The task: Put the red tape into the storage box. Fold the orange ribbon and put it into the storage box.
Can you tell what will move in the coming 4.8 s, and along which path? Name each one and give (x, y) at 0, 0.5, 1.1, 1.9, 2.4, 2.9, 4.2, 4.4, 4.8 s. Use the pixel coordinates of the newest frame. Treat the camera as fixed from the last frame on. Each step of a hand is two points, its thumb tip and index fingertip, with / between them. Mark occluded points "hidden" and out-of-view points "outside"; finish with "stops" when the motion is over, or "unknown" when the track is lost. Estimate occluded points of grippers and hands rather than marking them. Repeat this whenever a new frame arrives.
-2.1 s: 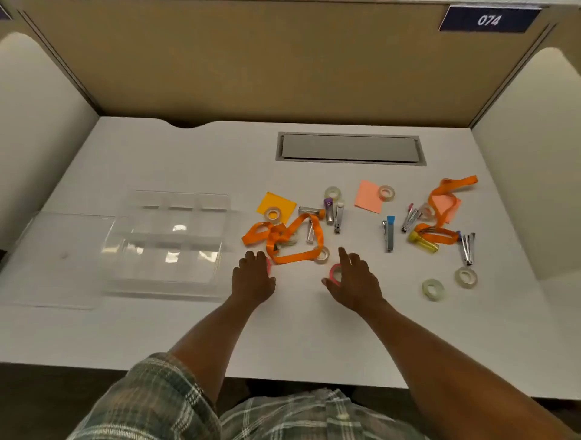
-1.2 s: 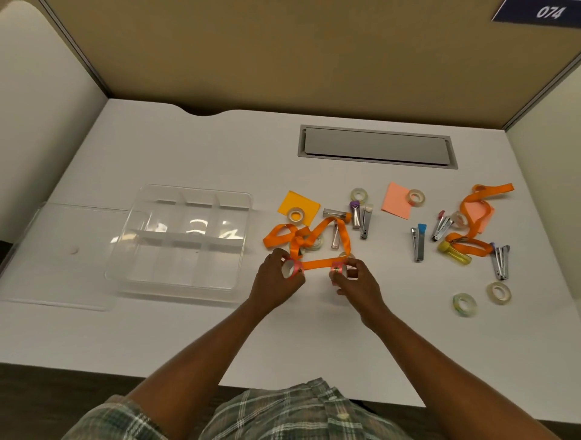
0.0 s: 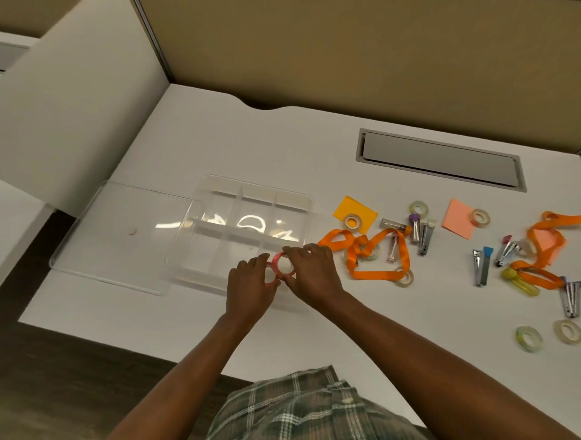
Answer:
red tape roll: (284, 264) (279, 253) stops
orange ribbon: (365, 249) (362, 248) (365, 253) (464, 204) (532, 211) (511, 182) (521, 152) (572, 138) outside
left hand: (281, 278)/(267, 257) (313, 277)/(305, 253) (374, 305)/(367, 279) (490, 223)/(457, 222) outside/(557, 138) outside outside outside outside
right hand: (279, 273)/(285, 247) (357, 282)/(364, 261) (393, 293)/(387, 287) outside outside outside (545, 224)/(533, 230) (523, 229)/(515, 219) outside

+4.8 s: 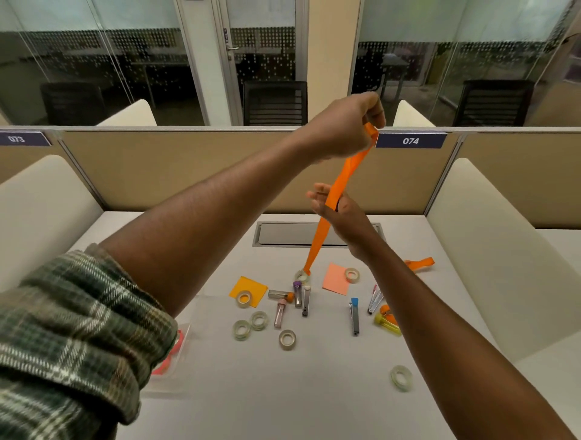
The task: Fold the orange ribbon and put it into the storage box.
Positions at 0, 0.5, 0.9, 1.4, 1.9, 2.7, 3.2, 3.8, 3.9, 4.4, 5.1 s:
orange ribbon: (336, 195) (333, 205) (331, 231) (342, 245) (356, 239) (354, 246) (364, 214) (325, 208) (310, 210) (274, 220) (269, 231)
orange ribbon: (413, 268) (413, 268) (413, 268) (413, 268) (413, 268) (416, 250) (435, 203) (329, 219) (295, 235) (224, 260) (222, 273)
left hand: (369, 136)/(383, 119) (281, 157)/(284, 143) (285, 240)/(279, 232) (365, 239)/(366, 237) (360, 238)/(357, 244) (359, 248)/(355, 257) (382, 210)/(383, 224) (353, 191)/(350, 207) (339, 188)/(333, 207) (299, 209)/(302, 212) (292, 207)/(294, 215)
right hand: (312, 204)/(313, 192) (348, 227)/(341, 230) (350, 215)/(342, 218) (349, 208)/(346, 207) (400, 251)/(398, 253) (397, 293)/(404, 298) (414, 210)/(407, 216) (373, 171)/(363, 181) (360, 181)/(349, 186) (329, 199)/(319, 196) (302, 210)/(302, 208)

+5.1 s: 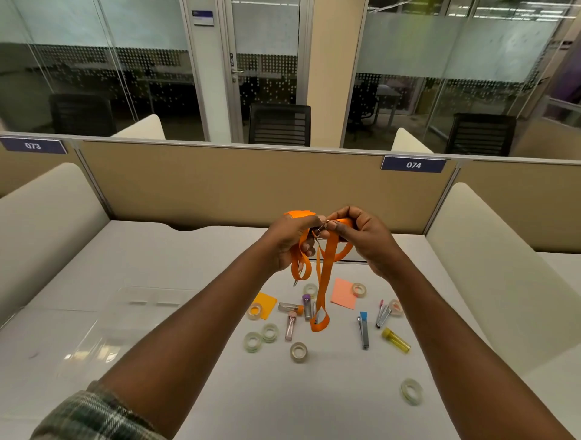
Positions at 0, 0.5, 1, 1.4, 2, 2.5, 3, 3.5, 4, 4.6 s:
orange ribbon: (299, 241) (299, 242) (299, 227) (246, 236) (260, 262) (251, 280) (199, 276) (197, 287) (196, 301) (195, 317)
orange ribbon: (328, 263) (326, 267) (305, 277) (324, 272) (292, 283) (260, 255) (200, 269) (195, 281) (193, 295) (192, 311)
left hand: (321, 220)/(323, 228) (315, 223)/(319, 228) (325, 213)/(321, 219) (263, 227)/(265, 226) (275, 234)/(280, 250) (268, 266)/(264, 269) (212, 257)/(209, 256) (190, 263)/(189, 267) (185, 301)/(183, 277) (182, 323)/(179, 292)
right hand: (330, 223)/(330, 221) (343, 224)/(341, 223) (300, 253)/(296, 248) (322, 278)/(321, 281) (280, 259)/(279, 263) (262, 227)/(265, 229) (209, 233)/(192, 246) (196, 264)/(182, 271) (190, 285)/(190, 282) (198, 302)/(198, 290)

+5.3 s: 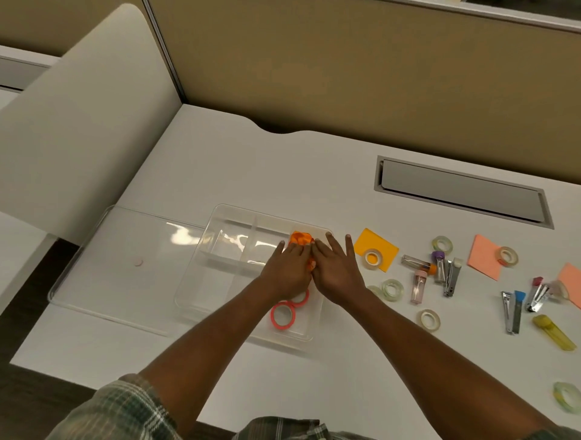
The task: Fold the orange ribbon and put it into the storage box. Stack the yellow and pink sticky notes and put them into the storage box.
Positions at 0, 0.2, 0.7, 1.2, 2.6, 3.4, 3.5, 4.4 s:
orange ribbon: (301, 247) (301, 246) (310, 250) (341, 253) (339, 259) stops
orange ribbon: (303, 243) (303, 243) (313, 248) (344, 251) (342, 256) stops
yellow sticky notes: (376, 249) (376, 249) (376, 249) (376, 249) (394, 276) (399, 279) (403, 277) (491, 248)
clear compartment storage box: (254, 274) (254, 274) (258, 274) (294, 277) (281, 273) stops
left hand: (311, 266)/(310, 244) (311, 271)/(309, 249) (313, 265)/(309, 246) (356, 272)/(352, 254) (400, 274)/(383, 244) (389, 263)/(388, 261) (395, 265)/(392, 261) (494, 234)/(492, 229)
right hand: (313, 263)/(312, 244) (311, 265)/(310, 248) (322, 272)/(330, 258) (359, 276)/(367, 264) (482, 283)/(482, 266) (491, 266)/(481, 262) (492, 268)/(483, 262) (537, 266)/(535, 254)

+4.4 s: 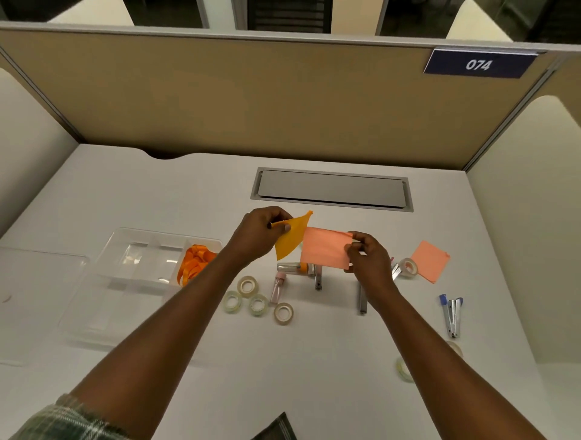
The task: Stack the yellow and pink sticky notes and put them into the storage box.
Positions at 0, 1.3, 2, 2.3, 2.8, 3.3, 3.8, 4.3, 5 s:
yellow sticky notes: (292, 235) (346, 251) (362, 260) (370, 266) (366, 264) (365, 267) (362, 266) (327, 257) (259, 275)
pink sticky notes: (326, 248) (359, 263) (363, 265) (369, 269) (365, 267) (364, 270) (361, 268) (328, 266) (263, 277)
pink sticky notes: (429, 261) (429, 261) (429, 261) (429, 261) (424, 257) (413, 272) (434, 256) (339, 269) (260, 281)
left hand: (289, 221)/(291, 218) (340, 228)/(334, 225) (350, 244)/(348, 238) (356, 251)/(357, 251) (354, 250)/(355, 252) (354, 253)/(354, 254) (347, 255)/(347, 255) (324, 270)/(326, 265) (241, 286)/(230, 272)
right hand: (352, 246)/(351, 235) (372, 242)/(363, 239) (380, 259)/(378, 246) (412, 257)/(415, 250) (417, 266)/(440, 253) (420, 271)/(438, 271) (448, 257)/(451, 261) (338, 289)/(342, 278) (266, 294)/(276, 280)

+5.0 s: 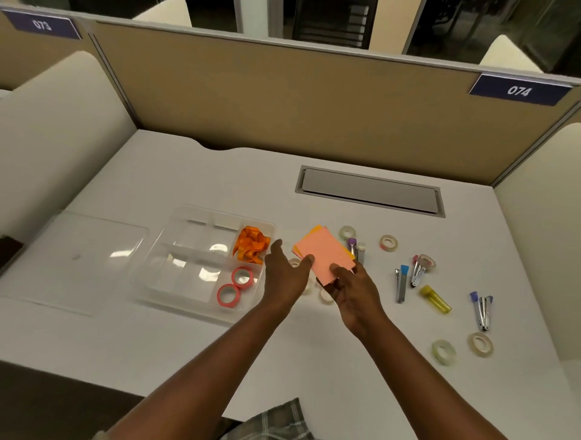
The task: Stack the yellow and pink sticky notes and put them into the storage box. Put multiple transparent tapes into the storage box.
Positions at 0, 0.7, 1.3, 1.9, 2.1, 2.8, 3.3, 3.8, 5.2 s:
yellow sticky notes: (323, 251) (310, 297) (300, 305) (287, 276) (243, 259) (205, 276) (206, 279) hidden (211, 282)
pink sticky notes: (323, 254) (310, 300) (300, 308) (286, 279) (242, 262) (204, 279) (206, 281) hidden (210, 283)
pink sticky notes: (324, 256) (307, 305) (298, 313) (279, 281) (231, 264) (189, 277) (194, 278) (211, 274) (211, 274)
left hand: (309, 257)/(295, 247) (293, 291)/(296, 290) (285, 307)/(289, 301) (266, 278)/(268, 275) (222, 264)/(226, 259) (183, 279)/(188, 280) (197, 284)/(201, 282) (217, 272)/(219, 264) (297, 298)/(292, 280)
right hand: (331, 267)/(339, 255) (322, 310)/(325, 296) (312, 314)/(311, 304) (298, 287)/(300, 280) (266, 282)/(270, 269) (227, 311)/(237, 274) (237, 309)/(243, 282) (254, 305)/(259, 281) (321, 287)/(312, 287)

